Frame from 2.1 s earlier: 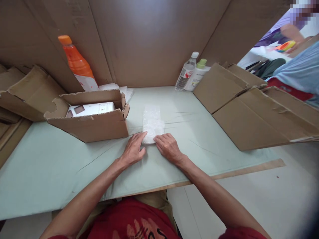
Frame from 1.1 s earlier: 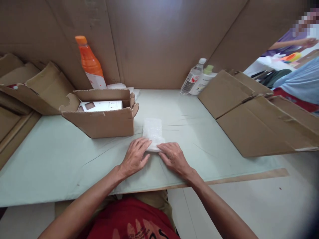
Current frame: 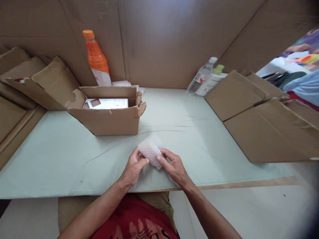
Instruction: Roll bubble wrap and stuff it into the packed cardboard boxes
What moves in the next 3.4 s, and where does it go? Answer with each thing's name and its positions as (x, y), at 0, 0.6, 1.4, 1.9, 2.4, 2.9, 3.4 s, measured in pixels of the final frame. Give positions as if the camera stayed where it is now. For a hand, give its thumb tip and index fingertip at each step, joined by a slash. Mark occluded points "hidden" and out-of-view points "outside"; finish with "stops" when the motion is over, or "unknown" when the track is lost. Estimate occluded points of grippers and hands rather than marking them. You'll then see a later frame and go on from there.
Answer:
bubble wrap sheet: (151, 151) (146, 153) (151, 105) (138, 102) (135, 105) (134, 102) (157, 122)
cardboard box with white carton: (109, 113) (109, 113) (109, 113) (103, 109) (98, 110) (114, 112) (135, 127)
left hand: (151, 158)/(150, 146) (147, 161)/(146, 150) (92, 117)/(86, 99) (91, 120)/(91, 110) (90, 122)/(89, 112) (89, 125)/(85, 115) (109, 135)/(108, 125)
right hand: (157, 156)/(154, 153) (151, 158)/(151, 155) (156, 106)/(155, 100) (136, 97)/(135, 98) (132, 98)/(130, 100) (133, 124)/(138, 116) (154, 146)/(158, 143)

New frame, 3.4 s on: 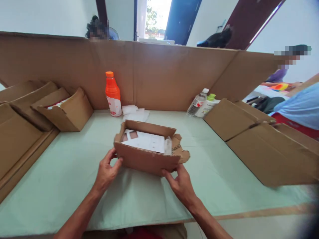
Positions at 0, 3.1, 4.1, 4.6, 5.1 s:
cardboard box with white carton: (148, 150) (215, 122) stops
cardboard box with white and blue snack bags: (65, 112) (76, 115) (118, 145) (134, 143) (137, 147)
left hand: (123, 158)/(121, 148) (72, 120)/(77, 109) (104, 163)/(99, 153) (110, 160)/(108, 151) (111, 165)/(108, 150)
right hand: (167, 169)/(169, 166) (151, 174)/(148, 163) (143, 162)/(142, 149) (154, 127)/(149, 127) (136, 109)/(133, 108)

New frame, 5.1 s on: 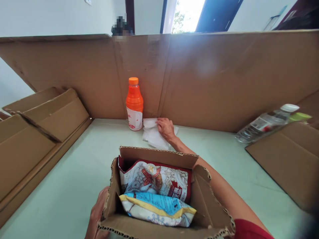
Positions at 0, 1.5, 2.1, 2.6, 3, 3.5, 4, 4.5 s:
cardboard box with white and blue snack bags: (159, 199) (155, 219) stops
bubble wrap sheet: (151, 123) outside outside outside outside outside outside outside
left hand: (117, 220)/(117, 186) outside outside outside outside outside outside outside

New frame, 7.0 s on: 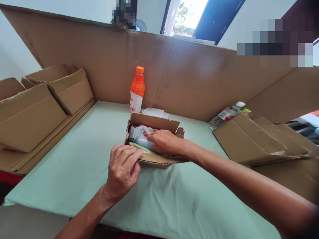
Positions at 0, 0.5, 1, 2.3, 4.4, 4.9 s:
cardboard box with white and blue snack bags: (153, 141) (154, 141) (154, 143) (199, 167) hidden hidden
bubble wrap sheet: (143, 141) (141, 140) (151, 142) (194, 163) hidden hidden
left hand: (135, 158)/(143, 153) (134, 157)/(142, 152) (127, 156)/(118, 138) (175, 166)/(166, 154) outside outside
right hand: (155, 145)/(152, 144) (150, 139)/(148, 141) (180, 132)/(173, 129) (227, 210)/(236, 176) unknown

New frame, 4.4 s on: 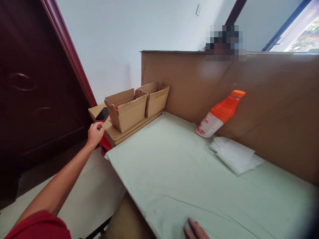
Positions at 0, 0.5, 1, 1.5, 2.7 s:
smartphone in red case: (102, 115) (103, 114) (103, 139) (154, 183) (154, 189)
left hand: (105, 128)/(104, 123) (107, 122)/(97, 116) (96, 150)/(94, 151) (147, 201)/(138, 177) (146, 178)/(146, 177)

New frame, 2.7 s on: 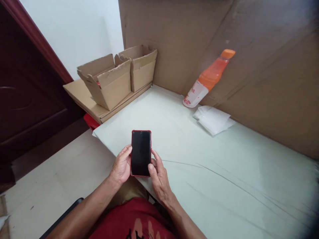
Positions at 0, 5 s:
cardboard box with red snack packs: (106, 82) (212, 170)
bubble wrap sheet: (214, 120) (239, 147)
left hand: (134, 145)/(135, 145) (155, 164)/(168, 175)
right hand: (150, 163)/(150, 149) (263, 165)/(259, 164)

